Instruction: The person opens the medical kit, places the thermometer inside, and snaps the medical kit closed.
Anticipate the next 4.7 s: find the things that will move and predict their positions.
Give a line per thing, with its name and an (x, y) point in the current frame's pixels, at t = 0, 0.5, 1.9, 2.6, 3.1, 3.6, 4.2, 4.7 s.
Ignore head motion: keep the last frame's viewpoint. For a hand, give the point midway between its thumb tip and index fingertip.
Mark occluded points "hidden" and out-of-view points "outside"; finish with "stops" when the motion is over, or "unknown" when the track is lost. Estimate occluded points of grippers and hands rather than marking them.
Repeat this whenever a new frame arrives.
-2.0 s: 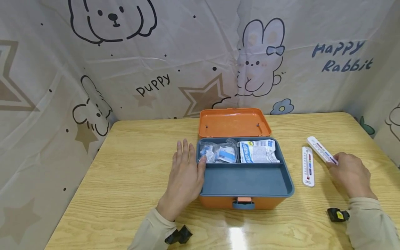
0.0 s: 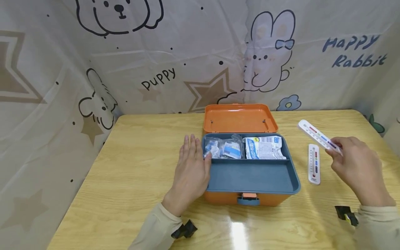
white thermometer: (321, 138) (317, 137) (278, 151) (261, 162) (254, 166) (251, 167) (249, 170) (248, 171)
right hand: (326, 148) (325, 146) (291, 154) (273, 163) (263, 165) (260, 165) (257, 169) (255, 170)

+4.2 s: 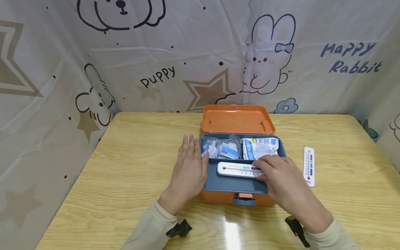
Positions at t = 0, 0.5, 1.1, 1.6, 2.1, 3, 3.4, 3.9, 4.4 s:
right hand: (253, 170) (252, 171) (250, 172) (250, 172) (271, 158) (311, 173) (306, 173) (313, 173) (311, 173)

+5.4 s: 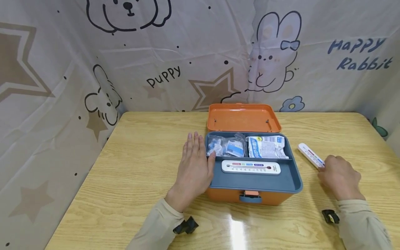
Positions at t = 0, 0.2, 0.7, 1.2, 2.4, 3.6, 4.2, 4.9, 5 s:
white thermometer: (314, 158) (312, 157) (311, 153) (313, 147) (309, 142) (285, 152) (268, 161) (255, 172) (254, 172)
right hand: (321, 171) (318, 170) (316, 164) (318, 159) (315, 152) (297, 156) (278, 163) (263, 171) (261, 172)

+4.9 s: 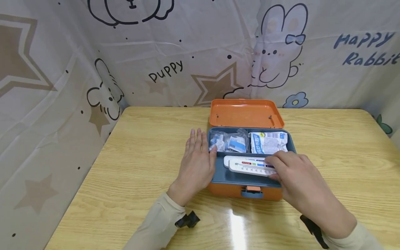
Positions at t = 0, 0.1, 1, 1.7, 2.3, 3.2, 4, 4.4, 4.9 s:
white thermometer: (257, 168) (256, 169) (253, 172) (252, 177) stops
right hand: (265, 167) (263, 169) (258, 173) (259, 173) (263, 169) (281, 148) (291, 133) (290, 129) (285, 124)

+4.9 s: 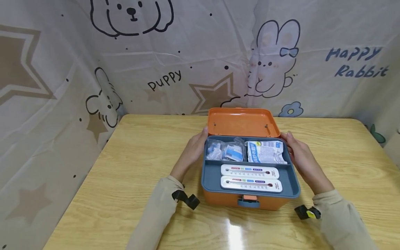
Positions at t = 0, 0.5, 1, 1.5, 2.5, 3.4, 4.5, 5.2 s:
left hand: (207, 127) (209, 127) (210, 120) (207, 115) (208, 113) (204, 129) (206, 145) (206, 151)
right hand: (281, 133) (281, 132) (283, 126) (285, 122) (289, 121) (294, 130) (302, 144) (303, 152)

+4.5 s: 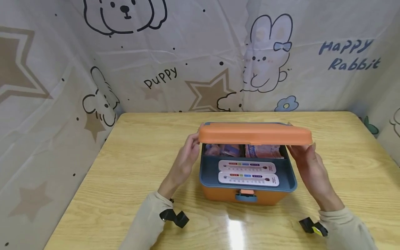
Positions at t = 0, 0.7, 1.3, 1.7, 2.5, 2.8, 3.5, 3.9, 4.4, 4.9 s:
left hand: (202, 140) (202, 145) (207, 148) (207, 148) (195, 152) (197, 173) (252, 204) (253, 198) (255, 197) (255, 193)
right hand: (295, 136) (296, 144) (288, 149) (291, 152) (278, 133) (270, 133) (266, 135) unknown

